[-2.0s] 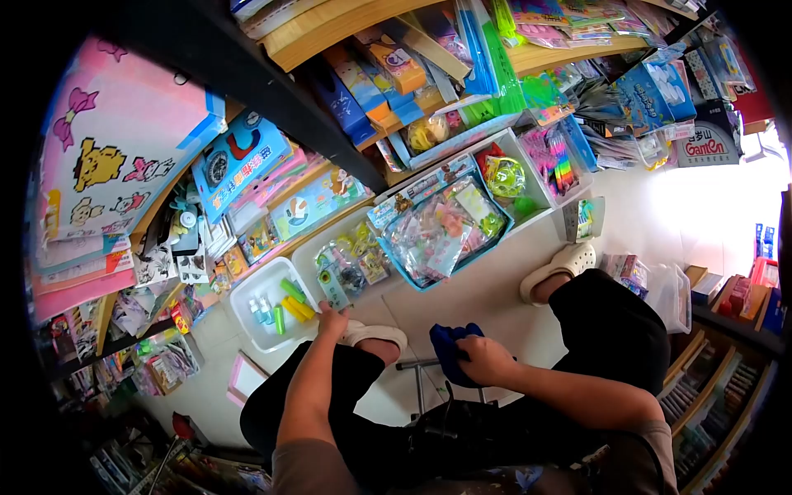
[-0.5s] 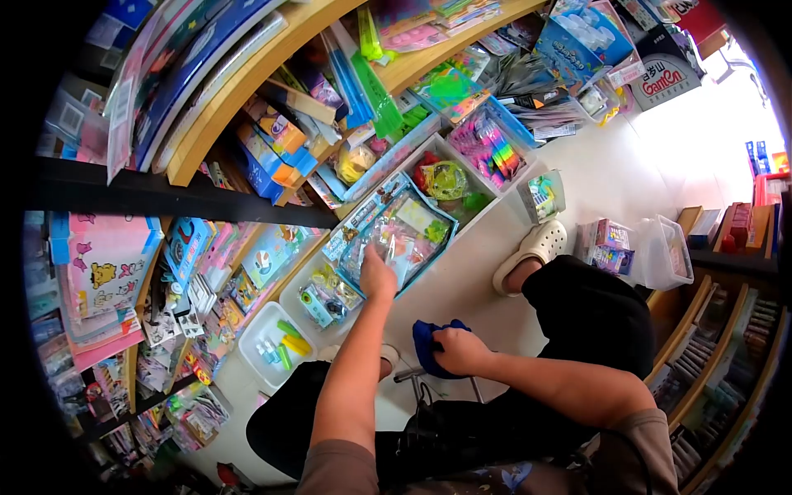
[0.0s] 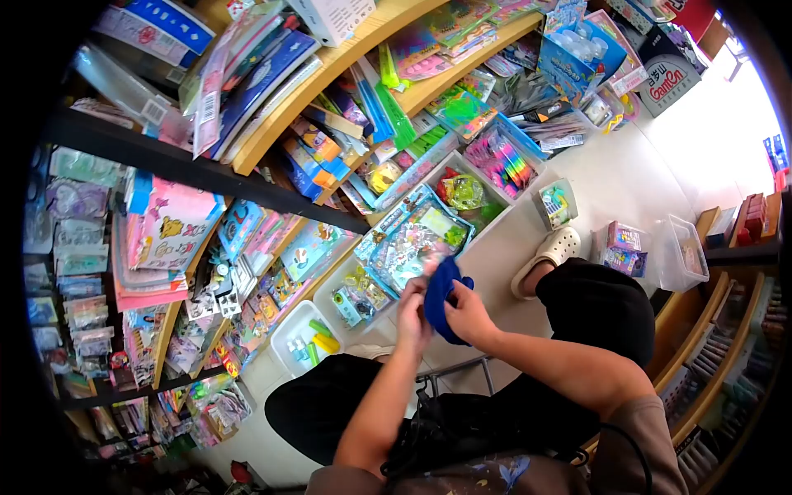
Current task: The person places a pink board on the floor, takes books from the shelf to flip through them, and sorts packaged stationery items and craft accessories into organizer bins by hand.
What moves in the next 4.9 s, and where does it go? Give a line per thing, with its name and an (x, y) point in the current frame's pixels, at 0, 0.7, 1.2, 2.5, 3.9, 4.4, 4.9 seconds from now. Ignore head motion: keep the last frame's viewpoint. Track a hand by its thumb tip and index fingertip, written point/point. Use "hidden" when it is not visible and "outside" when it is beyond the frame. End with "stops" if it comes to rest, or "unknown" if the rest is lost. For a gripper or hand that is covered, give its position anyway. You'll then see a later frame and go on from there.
dark blue cloth: (443, 298) (467, 299) (437, 381) (440, 332) (435, 359) (439, 339) (439, 327)
pale blue stationery packet: (428, 275) (462, 326) (396, 330) (346, 299) (346, 299) (346, 299) hidden
teal stationery packet: hidden hidden hidden (377, 252) (400, 326) (373, 315) (349, 305)
left hand: (422, 291)/(427, 284) (446, 312)/(439, 301) (381, 316)/(380, 318) (393, 268)/(377, 263) (389, 318)/(399, 321) (382, 289)/(365, 276) (404, 271)/(397, 263)
right hand: (440, 303)/(443, 294) (452, 278)/(441, 287) (433, 381)/(432, 373) (436, 330)/(438, 333) (422, 354)/(418, 360) (436, 331)/(429, 336) (437, 318)/(431, 325)

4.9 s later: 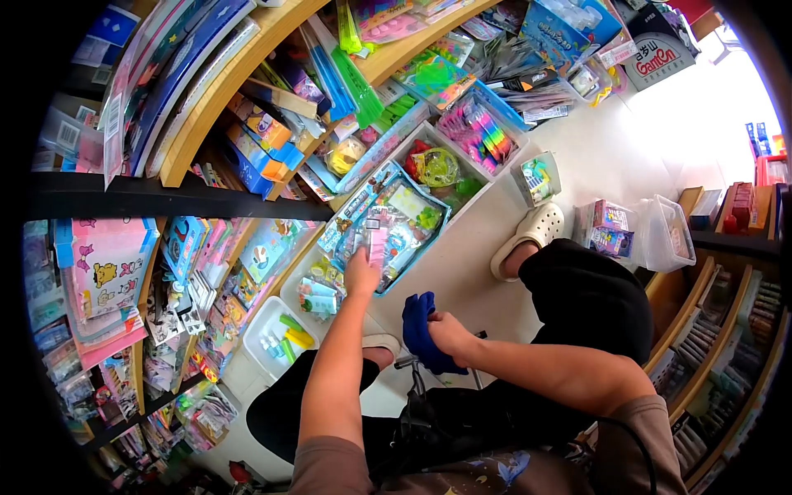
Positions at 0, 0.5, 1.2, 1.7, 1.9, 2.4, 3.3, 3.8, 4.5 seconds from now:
dark blue cloth: (422, 332) (440, 323) (424, 367) (425, 349) (425, 344) (425, 328) (448, 263) (425, 306) (437, 302)
pink stationery packet: (374, 241) (422, 280) (367, 309) (312, 302) stops
green and white stationery packet: (416, 208) (416, 208) (416, 208) (416, 208) (416, 208) (410, 224) (434, 305) (398, 294) (418, 343)
left hand: (375, 263)/(367, 254) (423, 318)/(427, 306) (363, 314)/(367, 314) (341, 286)/(323, 281) (410, 240)/(409, 220) (410, 241)/(408, 223) (426, 311)/(435, 310) (396, 298)/(423, 283) (417, 327)/(427, 315)
right hand: (419, 323)/(413, 329) (432, 296)/(428, 296) (412, 367)/(407, 364) (421, 347)/(415, 347) (423, 343)/(417, 345) (424, 327)/(421, 330) (449, 262)/(453, 254) (426, 311)/(417, 312) (431, 297)/(429, 296)

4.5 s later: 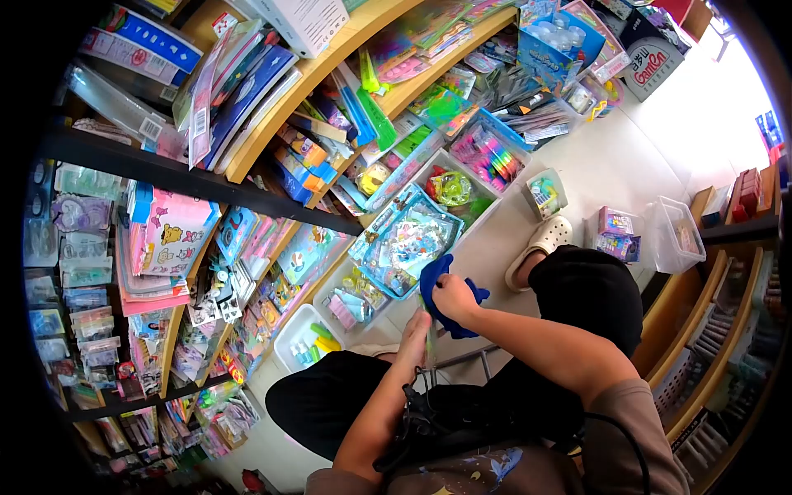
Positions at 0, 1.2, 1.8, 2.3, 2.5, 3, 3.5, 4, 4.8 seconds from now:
dark blue cloth: (443, 292) (430, 316) (433, 304) (436, 303) (433, 319) (437, 306) (434, 291) (433, 320) (437, 328)
green and white stationery packet: (429, 334) (347, 307) stops
blue patterned packet with white back: hidden (404, 240) (415, 268) (420, 326) (419, 342) (425, 337) (423, 340) (400, 299) (387, 335)
left hand: (424, 311)/(435, 304) (406, 256)/(402, 239) (400, 285)/(418, 280) (405, 299)/(420, 288) (401, 295)/(426, 293) (419, 305)/(427, 294) (413, 328)/(407, 314) (398, 301)/(411, 294) (376, 313)/(386, 314)
right hand: (437, 286)/(437, 287) (427, 312)/(430, 314) (415, 305)/(418, 297) (426, 280)/(422, 281) (422, 300)/(415, 301) (431, 281)/(426, 282) (426, 269)/(417, 282) (399, 321)/(421, 307) (401, 304)/(408, 313)

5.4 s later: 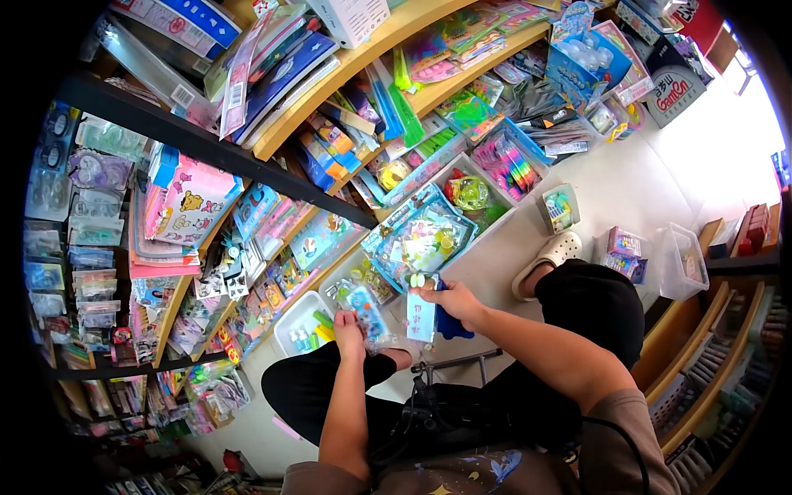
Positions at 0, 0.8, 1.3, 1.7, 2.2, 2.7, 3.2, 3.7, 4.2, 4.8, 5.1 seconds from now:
dark blue cloth: (449, 318) (451, 295) (440, 320) (396, 294) (436, 346) (400, 328) (384, 347) (396, 339) (417, 342) stops
blue patterned packet with white back: (365, 313) (405, 328) (400, 336) (405, 344) (351, 318) hidden hidden hidden hidden hidden hidden
light blue card accessory packet: (421, 313) (417, 315) (399, 316) (373, 313) (350, 311) (353, 299) stops
yellow glue stick: (326, 335) (326, 335) (326, 335) (326, 335) (326, 335) (326, 335) (326, 335) (326, 335) (321, 332) (309, 328) (309, 328)
yellow glue stick: (331, 331) (331, 331) (331, 331) (331, 331) (331, 331) (331, 331) (331, 331) (331, 331) (327, 330) (316, 326) (316, 326)
left hand: (352, 312)/(356, 315) (397, 310)/(401, 307) (370, 314)/(373, 311) (385, 314)/(387, 312) (327, 320)/(325, 325) (395, 323)/(402, 321) (390, 345)/(377, 336) (314, 340)/(309, 336) (338, 335)/(324, 336) (313, 341)/(304, 341) (317, 340)/(312, 341)
right hand: (419, 292)/(420, 294) (432, 280)/(442, 286) (421, 305)/(437, 304) (386, 323)/(396, 305) (415, 346)/(425, 335) (388, 306)/(393, 303) (370, 328)/(370, 338) (394, 327)/(397, 322) (418, 333)/(425, 327) stops

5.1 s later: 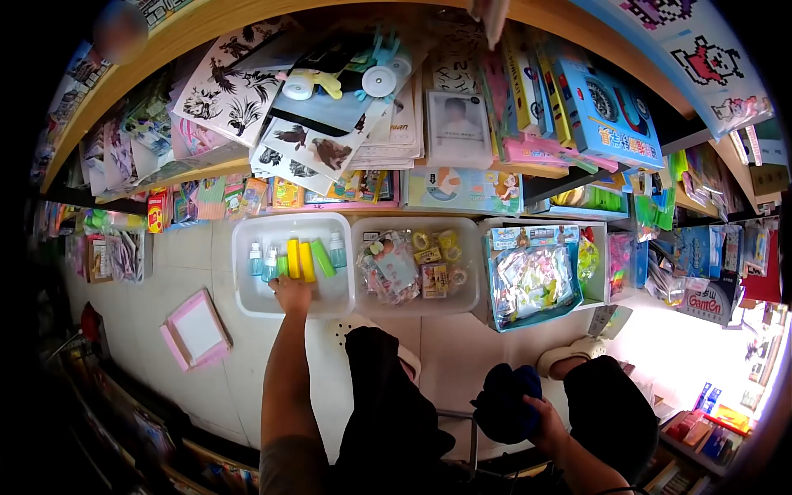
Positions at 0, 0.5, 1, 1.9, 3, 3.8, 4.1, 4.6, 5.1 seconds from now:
dark blue cloth: (507, 402) (506, 401) (506, 402) (504, 399) (507, 398) (519, 403) (519, 405) (482, 420) (425, 421)
green glue stick: (323, 259) (313, 247) (306, 257) stops
small blue bottle with white cap: (337, 251) (337, 251) (334, 246) (272, 291) hidden (272, 294) stops
left hand: (297, 282)/(286, 277) (323, 283)/(321, 261) (342, 267)/(343, 247) (299, 272)/(285, 256) (340, 286)/(338, 279) (350, 309)/(346, 304) (410, 352)/(413, 345) (492, 469)/(517, 413) (475, 440)/(481, 415)
right hand: (527, 398)/(515, 392) (525, 397)/(513, 392) (526, 396)/(513, 389) (523, 392)/(510, 386) (528, 392)/(515, 387) (541, 400)/(528, 387) (533, 400)/(526, 387) (489, 407)/(469, 388) (440, 309)/(441, 271)

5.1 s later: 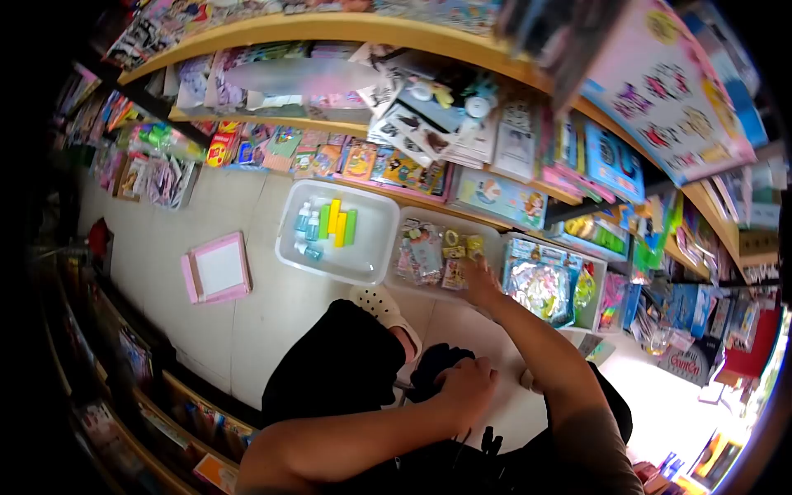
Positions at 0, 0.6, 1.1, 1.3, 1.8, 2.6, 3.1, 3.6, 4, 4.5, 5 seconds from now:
dark blue cloth: (437, 370) (399, 363) (407, 361) (407, 365) (394, 373) (396, 367) (400, 370) (460, 363) (578, 409) (612, 399) (622, 397)
bunch of yellow tape rolls: (462, 249) (460, 244) (464, 247) (459, 243) (373, 222) (363, 227) stops
small pink printed box: (454, 275) (454, 275) (454, 275) (454, 275) (454, 275) (461, 267) (382, 257) (353, 264) (353, 264) (353, 264) hidden
left hand: (474, 395)/(483, 373) (436, 384)/(437, 366) (444, 386)/(445, 368) (444, 389)/(445, 372) (447, 392)/(450, 383) (443, 391)/(447, 383) (439, 404)/(441, 377) (482, 393)/(503, 369) (564, 436)/(584, 423) (612, 430)/(621, 423) (532, 306)/(535, 293)
right hand: (460, 291)/(468, 261) (470, 265)/(461, 244) (470, 269)/(466, 249) (468, 266)/(468, 242) (361, 249)/(374, 217) (448, 279)/(472, 264) (379, 274)/(392, 238) (481, 347)/(468, 347) (582, 393)/(568, 385) (589, 404)/(595, 389) (627, 387)/(623, 386)

